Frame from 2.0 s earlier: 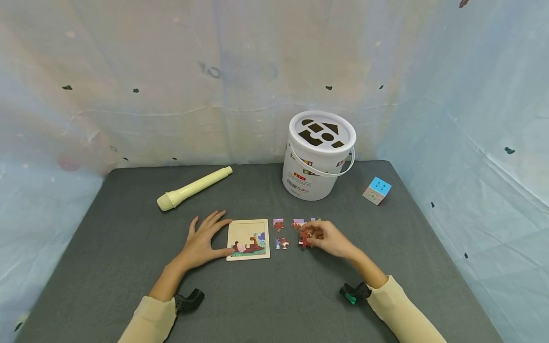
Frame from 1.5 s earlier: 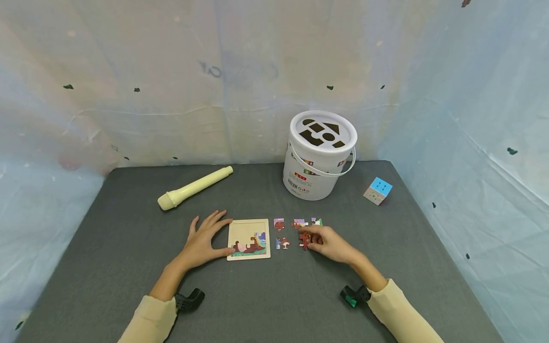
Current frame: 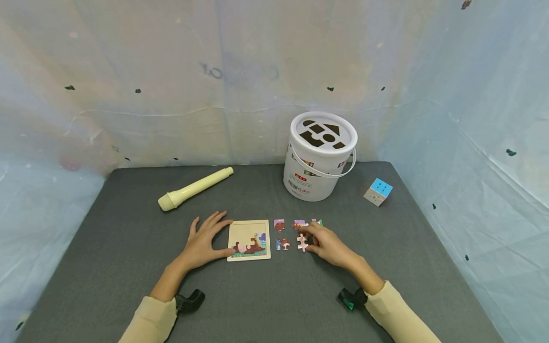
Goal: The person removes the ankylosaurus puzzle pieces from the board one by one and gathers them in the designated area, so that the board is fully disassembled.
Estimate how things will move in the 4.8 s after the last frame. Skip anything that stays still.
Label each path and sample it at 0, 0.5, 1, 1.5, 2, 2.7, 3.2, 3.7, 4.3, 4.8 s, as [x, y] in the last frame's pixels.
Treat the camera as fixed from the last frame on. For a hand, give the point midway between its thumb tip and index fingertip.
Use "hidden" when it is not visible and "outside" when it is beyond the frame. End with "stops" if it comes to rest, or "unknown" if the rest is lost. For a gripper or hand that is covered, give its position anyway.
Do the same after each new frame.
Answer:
right hand: [297, 240] [297, 241] [298, 242] [296, 241] [269, 239] [251, 242] stops

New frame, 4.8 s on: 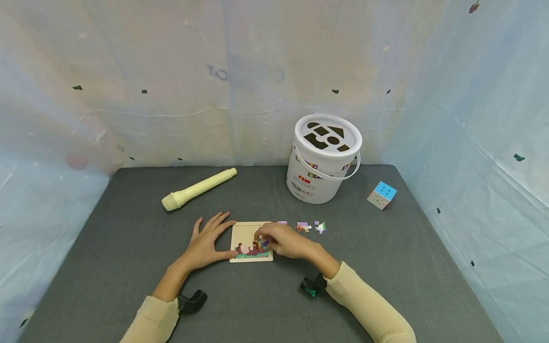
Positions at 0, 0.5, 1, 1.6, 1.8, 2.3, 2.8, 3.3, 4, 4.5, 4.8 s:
purple and orange jigsaw piece: [262, 243] [268, 239] [295, 238] [320, 243] stops
right hand: [258, 243] [263, 240] [292, 236] [316, 240] [319, 240] stops

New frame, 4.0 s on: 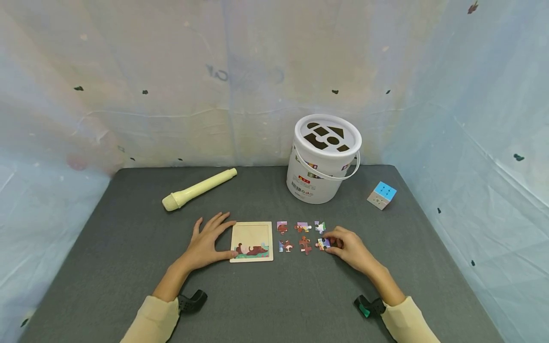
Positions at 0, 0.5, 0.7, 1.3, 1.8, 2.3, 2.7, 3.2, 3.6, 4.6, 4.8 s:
right hand: [320, 245] [320, 245] [320, 244] [275, 239] [235, 250] stops

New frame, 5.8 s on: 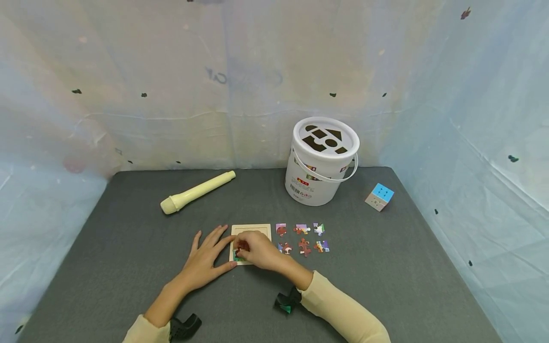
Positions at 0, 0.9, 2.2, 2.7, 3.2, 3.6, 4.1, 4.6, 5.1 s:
pink, brown and green corner jigsaw piece: [240, 254] [256, 245] [287, 267] stops
right hand: [231, 253] [251, 241] [283, 265] [283, 272] [284, 273] [269, 258] [244, 256] [242, 258] [240, 262]

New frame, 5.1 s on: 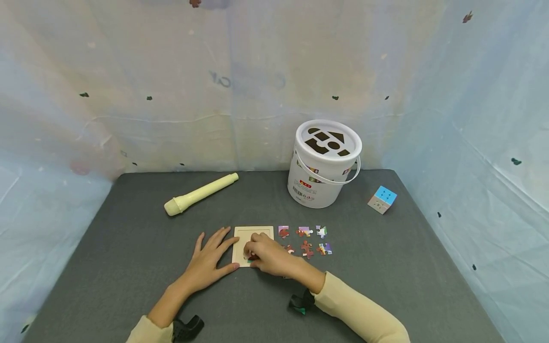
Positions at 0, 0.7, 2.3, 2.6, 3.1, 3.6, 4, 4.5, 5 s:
brown and green edge jigsaw piece: [253, 256] [253, 256] [256, 257] [260, 257] [278, 249] [301, 253] [312, 260] [308, 269] [309, 269]
right hand: [243, 263] [243, 261] [247, 256] [252, 255] [272, 250] [295, 253] [305, 260] [305, 269] [306, 269]

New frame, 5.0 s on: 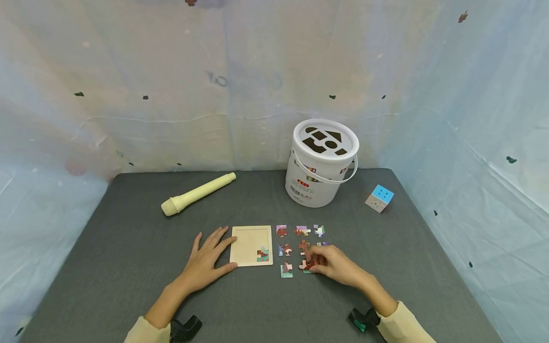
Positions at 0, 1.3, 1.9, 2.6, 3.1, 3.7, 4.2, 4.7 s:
right hand: [304, 268] [307, 271] [307, 271] [302, 263] [267, 253] [257, 257] stops

